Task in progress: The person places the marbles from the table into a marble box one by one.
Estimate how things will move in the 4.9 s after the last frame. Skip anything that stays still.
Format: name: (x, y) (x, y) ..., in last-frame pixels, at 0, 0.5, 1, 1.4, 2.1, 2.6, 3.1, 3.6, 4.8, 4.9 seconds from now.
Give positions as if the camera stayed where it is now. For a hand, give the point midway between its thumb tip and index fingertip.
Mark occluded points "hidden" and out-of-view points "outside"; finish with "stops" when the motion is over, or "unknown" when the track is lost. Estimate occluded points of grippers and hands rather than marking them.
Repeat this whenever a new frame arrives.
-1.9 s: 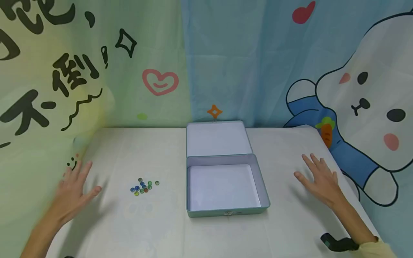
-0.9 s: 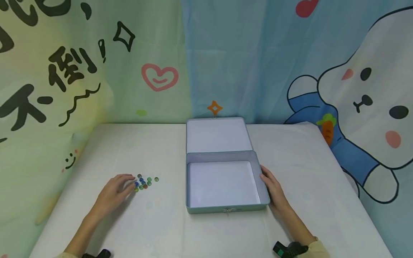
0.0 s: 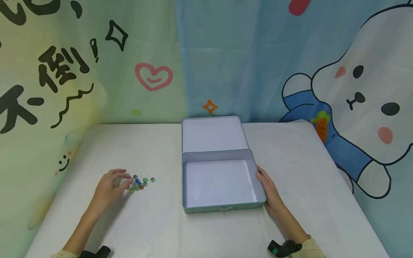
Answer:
dark blue marble: (132, 181) (144, 173) (170, 166) (192, 161) (242, 166) (244, 173) stops
left hand: (139, 178) (152, 173) (178, 167) (200, 162) (248, 167) (249, 173) (249, 171) (187, 168) (137, 189) (137, 190)

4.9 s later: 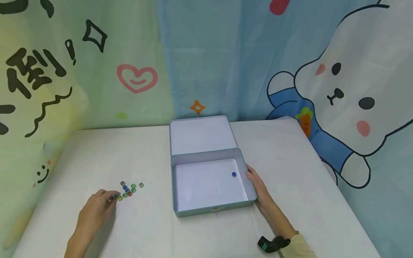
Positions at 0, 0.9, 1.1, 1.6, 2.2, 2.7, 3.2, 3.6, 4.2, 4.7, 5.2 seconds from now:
blue swirl glass marble: (115, 196) (114, 196) (114, 196) (118, 190) (146, 175) (191, 161) (228, 162) (227, 170) (225, 170) stops
left hand: (125, 197) (125, 197) (124, 197) (127, 190) (154, 176) (197, 162) (232, 162) (233, 170) (232, 168) (173, 171) (126, 199)

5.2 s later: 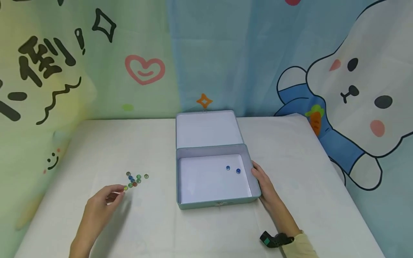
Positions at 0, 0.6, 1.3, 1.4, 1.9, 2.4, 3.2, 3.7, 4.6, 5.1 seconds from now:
yellow glass marble: (125, 188) (125, 187) (125, 187) (124, 187) (128, 182) (171, 153) (240, 159) (236, 164) stops
left hand: (132, 189) (132, 187) (134, 186) (132, 186) (136, 181) (178, 156) (247, 163) (241, 164) (199, 153) (136, 176)

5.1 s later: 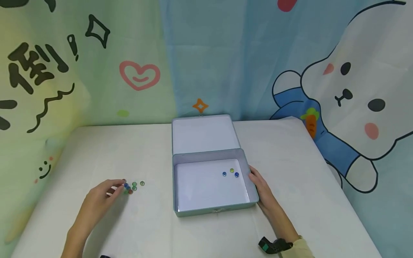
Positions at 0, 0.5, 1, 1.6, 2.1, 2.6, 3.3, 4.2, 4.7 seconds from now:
brownish clear glass marble: (124, 181) (124, 181) (123, 180) (124, 180) (123, 179) (141, 170) (205, 173) (228, 169) (227, 170)
left hand: (132, 183) (127, 181) (131, 181) (131, 181) (129, 178) (148, 171) (210, 174) (235, 168) (235, 169)

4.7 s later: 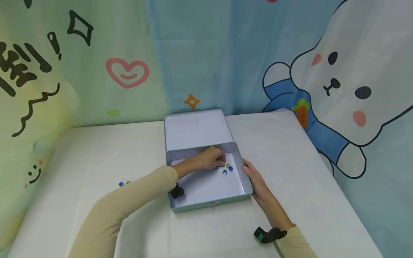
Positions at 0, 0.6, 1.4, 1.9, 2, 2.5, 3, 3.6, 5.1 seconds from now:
green glass marble: (120, 192) (120, 192) (120, 192) (120, 192) (120, 192) (121, 192) (121, 192) (122, 190) (219, 156)
left hand: (229, 163) (204, 159) (133, 180) (123, 184) (124, 185) (128, 191) (129, 193) (129, 191) (224, 159)

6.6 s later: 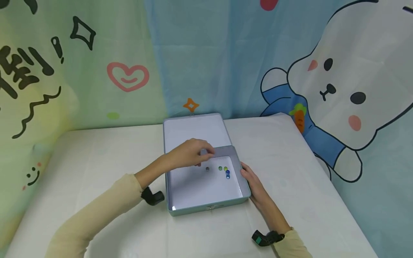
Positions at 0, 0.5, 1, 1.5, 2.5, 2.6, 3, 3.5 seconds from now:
light blue glass marble: (121, 190) (121, 190) (121, 190) (122, 189) (122, 187) (124, 186) (142, 175) (189, 156)
left hand: (217, 157) (135, 175) (124, 186) (128, 188) (131, 188) (132, 187) (150, 176) (194, 160)

